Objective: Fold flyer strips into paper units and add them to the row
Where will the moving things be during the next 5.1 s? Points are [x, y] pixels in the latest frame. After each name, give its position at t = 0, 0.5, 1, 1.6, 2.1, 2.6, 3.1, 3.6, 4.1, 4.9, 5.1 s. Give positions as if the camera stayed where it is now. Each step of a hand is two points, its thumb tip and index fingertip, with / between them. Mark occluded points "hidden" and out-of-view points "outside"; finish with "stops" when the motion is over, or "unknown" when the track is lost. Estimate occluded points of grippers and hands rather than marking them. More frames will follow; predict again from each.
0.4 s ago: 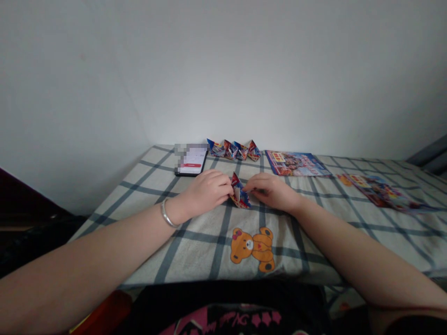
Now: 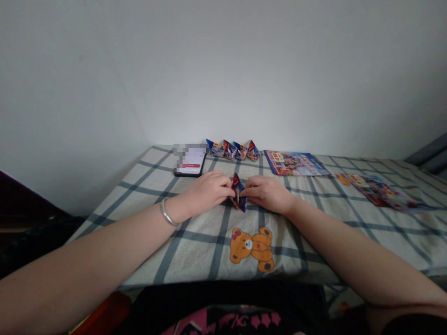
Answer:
folded colorful paper boat: [239, 194] [239, 195] [238, 192] [236, 190] [238, 183] [247, 171] [275, 161] [260, 154] [254, 153] stops
left hand: [229, 194]/[233, 197] [229, 193]/[232, 199] [228, 193]/[233, 196] [219, 184]/[226, 182] [214, 185]/[220, 183] [221, 187]/[220, 188] stops
right hand: [246, 196]/[239, 197] [249, 194]/[241, 198] [250, 193]/[242, 195] [242, 203]/[242, 194] [245, 193]/[247, 190] [260, 174]/[259, 174] [281, 158]/[282, 159] [271, 157]/[271, 158] [267, 156]/[267, 157] [281, 173]/[279, 163] [280, 177]/[278, 165]

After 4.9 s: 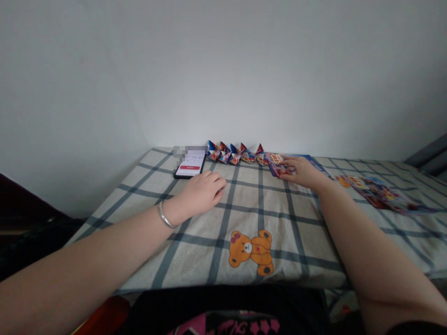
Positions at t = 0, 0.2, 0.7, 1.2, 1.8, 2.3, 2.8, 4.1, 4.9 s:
colorful advertising flyer: [295, 167] [297, 166] [295, 165] [294, 165] [257, 182] [229, 200] [231, 201] [242, 199] [244, 196]
left hand: [221, 191]/[220, 190] [221, 191]/[220, 191] [221, 191]/[220, 190] [221, 191]/[220, 190] [223, 189]/[226, 183] [226, 194]/[233, 184] [227, 198]/[233, 183] [231, 198]/[233, 182] [228, 197]/[235, 180]
right hand: [280, 175]/[279, 164] [280, 179]/[277, 167] [282, 174]/[280, 173] [290, 175]/[290, 176] [257, 208]/[255, 212] [260, 224]/[259, 229] [242, 229]/[238, 230] [245, 197]/[250, 197] [249, 187]/[252, 185]

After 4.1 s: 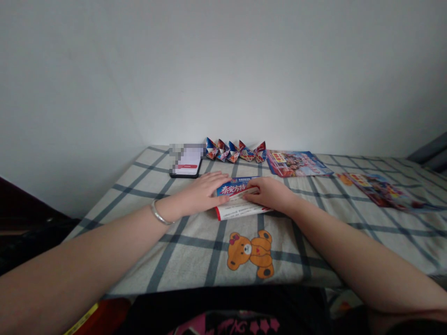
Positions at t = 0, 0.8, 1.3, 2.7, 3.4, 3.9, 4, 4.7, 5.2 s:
colorful advertising flyer: [241, 199] [243, 196] [243, 197] [239, 192] stops
left hand: [230, 197]/[232, 181] [227, 197]/[234, 179] [223, 193]/[232, 177] [218, 179]/[219, 178] [217, 178]/[216, 177] [217, 177]/[217, 177] stops
right hand: [244, 197]/[250, 196] [248, 186]/[251, 184] [250, 187]/[248, 176] [254, 179]/[253, 176] [254, 180]/[254, 178] [254, 180]/[253, 179] [254, 180]/[253, 179] [252, 180]/[251, 178] [251, 180]/[245, 181]

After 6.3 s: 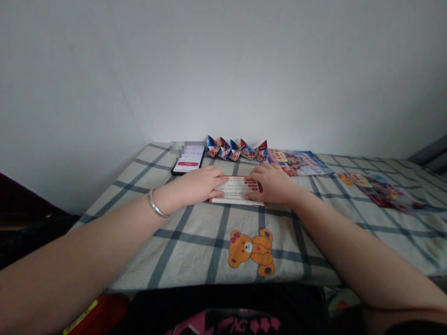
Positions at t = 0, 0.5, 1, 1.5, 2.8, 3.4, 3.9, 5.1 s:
colorful advertising flyer: [237, 190] [237, 191] [237, 190] [237, 191] [237, 192] [235, 187] [235, 179] [237, 174]
left hand: [222, 194]/[228, 181] [227, 202]/[227, 182] [235, 204]/[224, 184] [229, 205]/[227, 182] [219, 204]/[227, 183] [229, 203]/[231, 191] [231, 191]/[227, 191] [224, 180]/[221, 183]
right hand: [246, 197]/[246, 180] [239, 201]/[248, 182] [236, 205]/[247, 182] [243, 208]/[249, 181] [260, 208]/[252, 179] [244, 203]/[237, 195] [244, 190]/[242, 191] [253, 180]/[251, 179]

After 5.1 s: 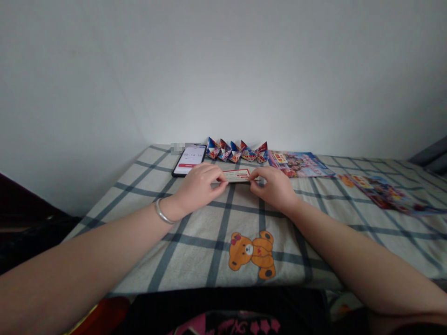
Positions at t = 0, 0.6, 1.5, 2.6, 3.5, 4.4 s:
colorful advertising flyer: [237, 176] [233, 172] [237, 179] [245, 171] [241, 181] [241, 190]
left hand: [225, 181]/[222, 184] [220, 177]/[218, 180] [225, 183]/[225, 186] [214, 180]/[216, 180] [225, 193]/[227, 194] [224, 189]/[229, 182]
right hand: [254, 181]/[251, 181] [261, 176]/[258, 175] [245, 187]/[244, 189] [266, 176]/[264, 178] [259, 189]/[251, 190] [255, 205]/[255, 204]

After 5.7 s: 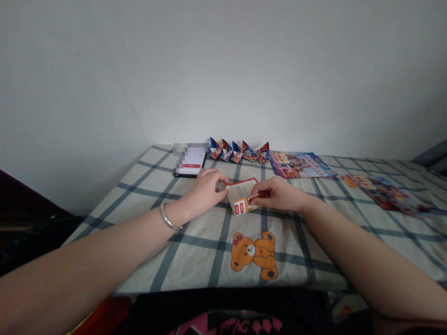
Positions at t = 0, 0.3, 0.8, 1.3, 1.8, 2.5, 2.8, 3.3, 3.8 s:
colorful advertising flyer: [243, 196] [242, 196] [240, 193] [243, 191] [242, 192] [243, 190] [243, 190] [243, 193] [251, 181]
left hand: [225, 190]/[227, 184] [227, 188]/[231, 184] [228, 189]/[235, 183] [231, 183]/[236, 181] [235, 186]/[234, 186] [229, 181]/[232, 181] [230, 181]/[233, 182] [232, 184]/[235, 182] [231, 185]/[238, 185]
right hand: [251, 204]/[253, 204] [247, 197]/[250, 197] [245, 191]/[249, 190] [246, 186]/[249, 186] [245, 186]/[248, 186] [250, 183]/[249, 180] [249, 183]/[247, 180] [249, 184]/[246, 184] [257, 171]/[257, 175]

